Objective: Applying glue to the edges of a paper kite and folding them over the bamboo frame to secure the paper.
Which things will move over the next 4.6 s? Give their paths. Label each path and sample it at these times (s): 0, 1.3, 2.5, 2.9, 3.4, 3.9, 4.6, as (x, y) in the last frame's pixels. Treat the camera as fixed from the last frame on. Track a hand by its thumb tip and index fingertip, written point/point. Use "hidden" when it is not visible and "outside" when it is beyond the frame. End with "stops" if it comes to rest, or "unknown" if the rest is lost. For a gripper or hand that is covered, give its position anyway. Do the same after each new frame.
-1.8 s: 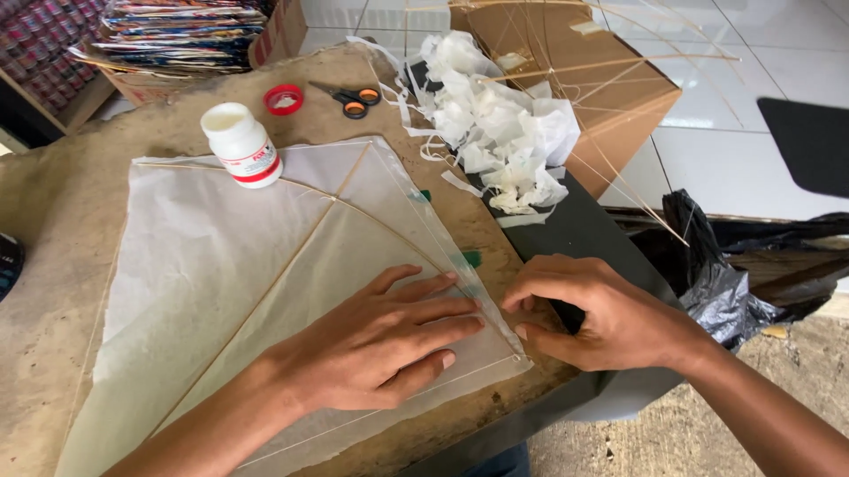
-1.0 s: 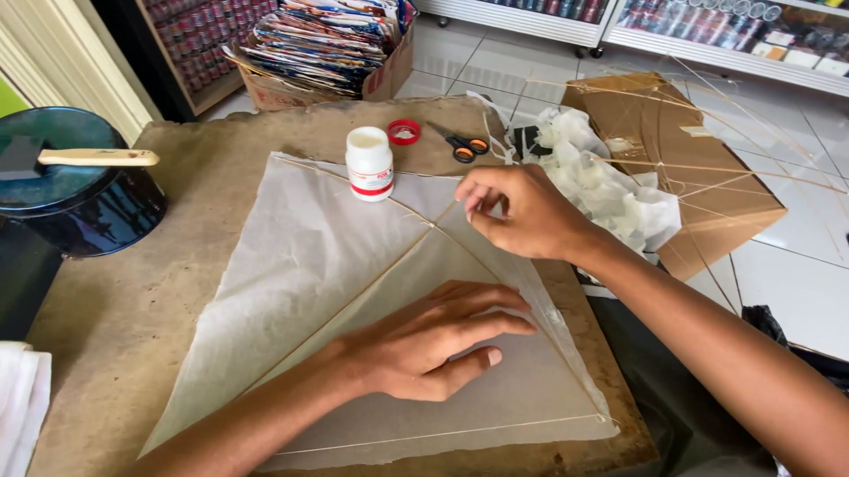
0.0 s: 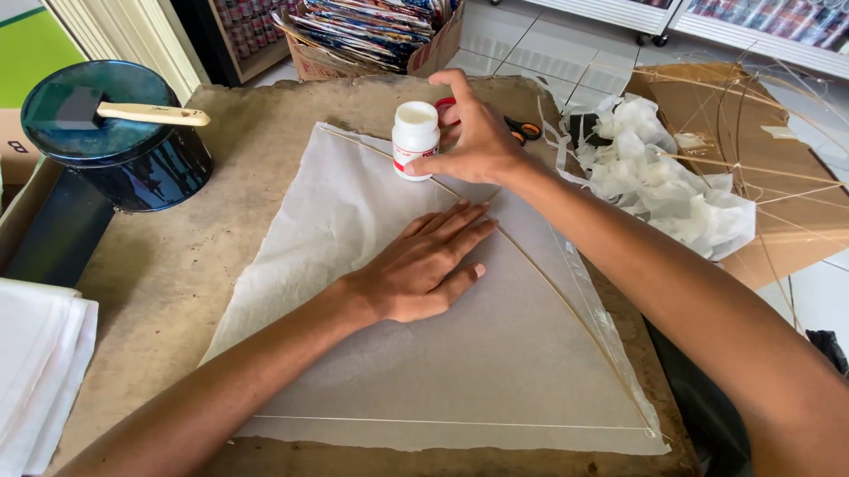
white paper kite with bamboo frame: (411, 289) (411, 289) (395, 285) (397, 294) (420, 330) (436, 322) (427, 309)
white glue jar with red label: (415, 142) (474, 113) stops
left hand: (480, 269)/(495, 223) (481, 264)/(488, 238) (433, 234)/(448, 222) (423, 237)/(434, 222) (395, 242)/(402, 222) (382, 233)/(373, 228) (475, 172)/(488, 167)
right hand: (409, 174)/(428, 88) (456, 131)/(498, 55) (499, 254)/(495, 188) (493, 247)/(485, 185) (455, 228)/(442, 176) (421, 224)/(411, 174) (530, 189)/(527, 166)

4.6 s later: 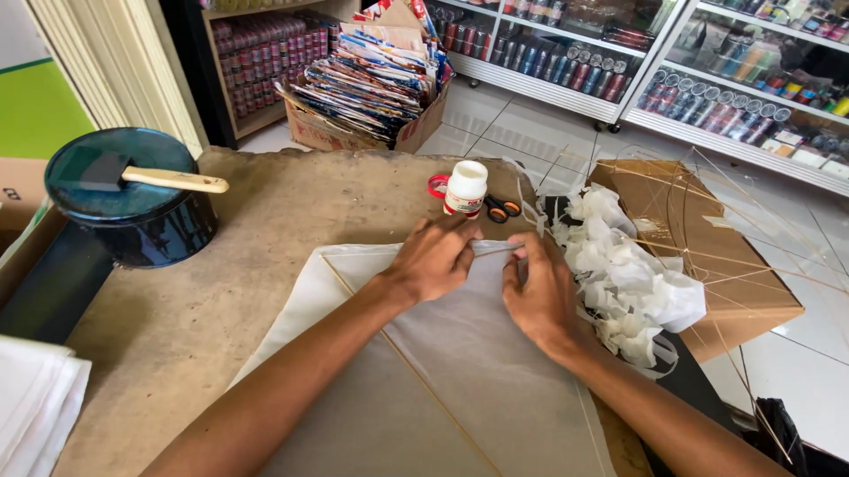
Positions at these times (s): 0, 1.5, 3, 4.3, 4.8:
left hand: (466, 247)/(477, 242) (501, 247)/(500, 246) (502, 254)/(507, 246) (500, 253)/(503, 249) (499, 255)/(501, 253)
right hand: (514, 263)/(511, 243) (534, 250)/(529, 228) (537, 251)/(520, 231) stops

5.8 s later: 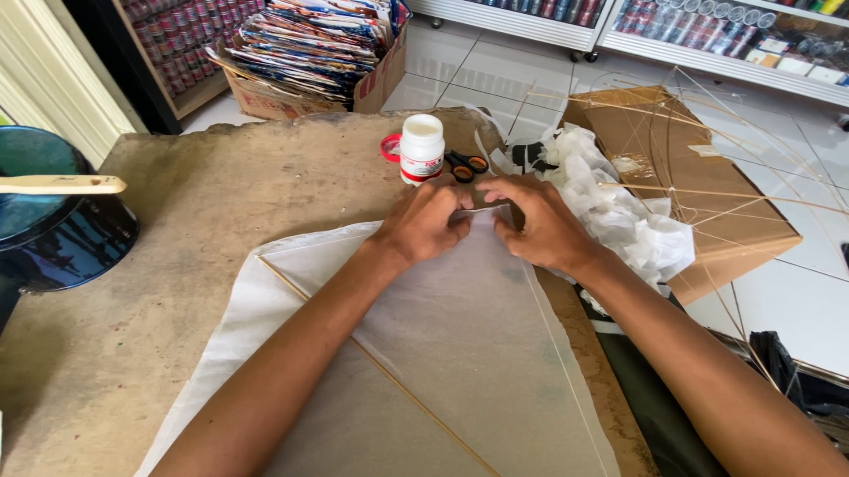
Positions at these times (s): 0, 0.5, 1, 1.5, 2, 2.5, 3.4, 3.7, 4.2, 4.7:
left hand: (467, 222)/(469, 211) (428, 227)/(432, 211) (413, 221)/(426, 205) (427, 232)/(428, 212) (426, 232)/(422, 220) (428, 231)/(416, 225) (428, 232)/(419, 221) (429, 232)/(419, 220) (429, 230)/(422, 221) (434, 230)/(427, 223)

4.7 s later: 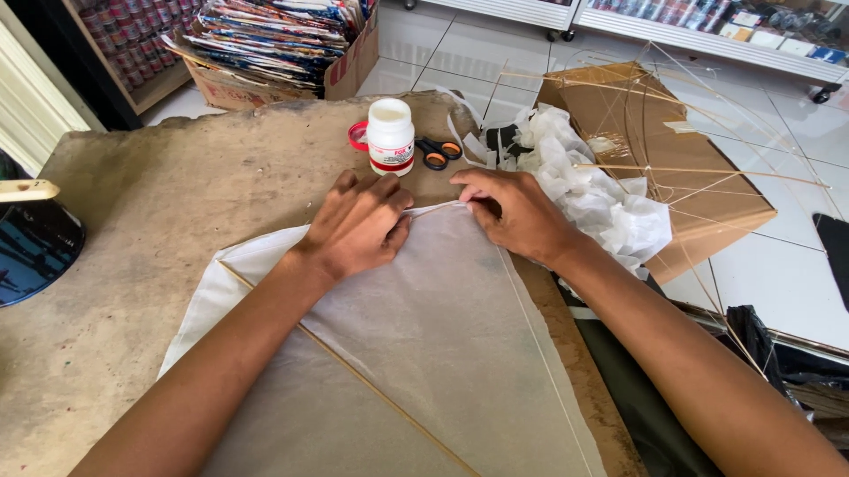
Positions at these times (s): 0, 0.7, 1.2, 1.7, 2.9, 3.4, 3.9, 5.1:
left hand: (406, 221)/(399, 214) (417, 213)/(413, 210) (421, 214)/(411, 218) (422, 215)/(412, 216) (420, 211)/(424, 213) (419, 208)/(422, 213) (424, 206)/(424, 211) (428, 216)/(431, 219)
right hand: (470, 202)/(456, 192) (474, 205)/(461, 195) (472, 205)/(461, 200) (472, 205)/(447, 186) (463, 204)/(447, 196) (459, 202)/(447, 196) (464, 201)/(443, 191) (481, 213)/(442, 182)

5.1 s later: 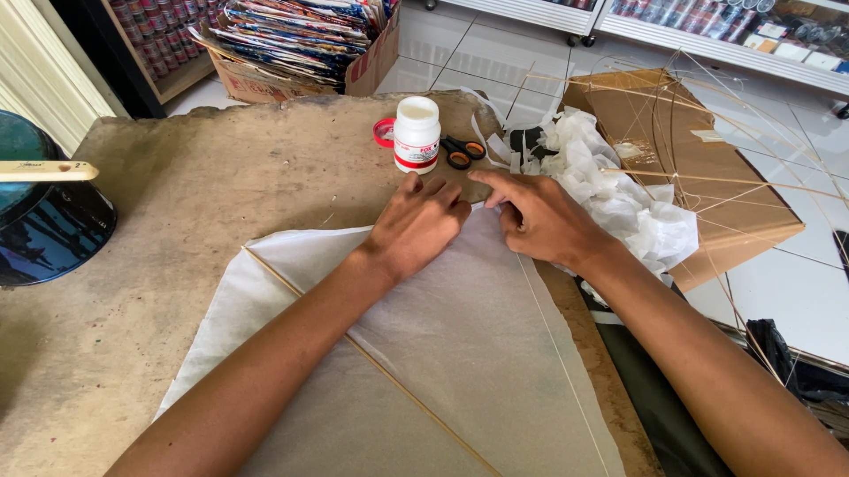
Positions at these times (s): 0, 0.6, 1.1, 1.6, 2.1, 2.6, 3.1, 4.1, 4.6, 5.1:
white paper kite with bamboo frame: (382, 367) (382, 367) (381, 368) (383, 368) (382, 369) (383, 369) (388, 372) (407, 377) (404, 380) (405, 383)
left hand: (451, 215)/(454, 218) (450, 216)/(454, 218) (450, 215)/(453, 217) (451, 222)/(442, 220) (443, 225)/(441, 214) (442, 227)/(442, 205) (406, 244)/(409, 216) (395, 234)/(401, 214) stops
right hand: (507, 214)/(470, 181) (520, 211)/(477, 166) (517, 220)/(471, 180) (506, 225)/(460, 170) (482, 218)/(447, 181) (469, 218)/(435, 178) (470, 220)/(438, 178) (447, 224)/(440, 187) (437, 226)/(433, 190) (438, 225)/(420, 194)

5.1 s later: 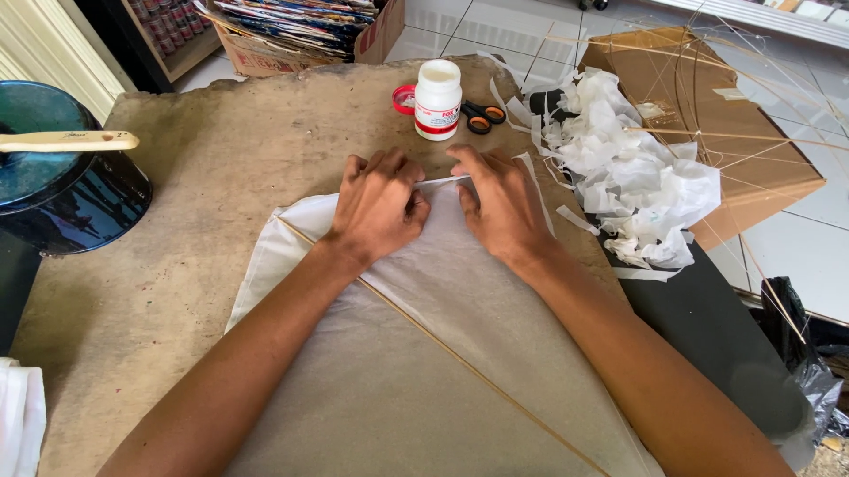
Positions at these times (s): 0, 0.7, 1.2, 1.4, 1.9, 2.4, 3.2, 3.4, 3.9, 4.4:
left hand: (417, 199)/(420, 180) (418, 194)/(417, 192) (420, 197)/(426, 191) (420, 196)/(424, 197) (421, 201)/(424, 197) (421, 202)/(423, 198) (420, 204)/(418, 200) (417, 202)/(418, 199) (420, 204)/(422, 204) (404, 205)/(402, 195)
right hand: (462, 188)/(445, 157) (459, 184)/(444, 165) (459, 185)/(447, 172) (458, 186)/(445, 169) (466, 198)/(440, 171) (476, 206)/(439, 161) (487, 206)/(448, 156) (492, 201)/(460, 155) (471, 201)/(435, 150) (459, 200)/(429, 157)

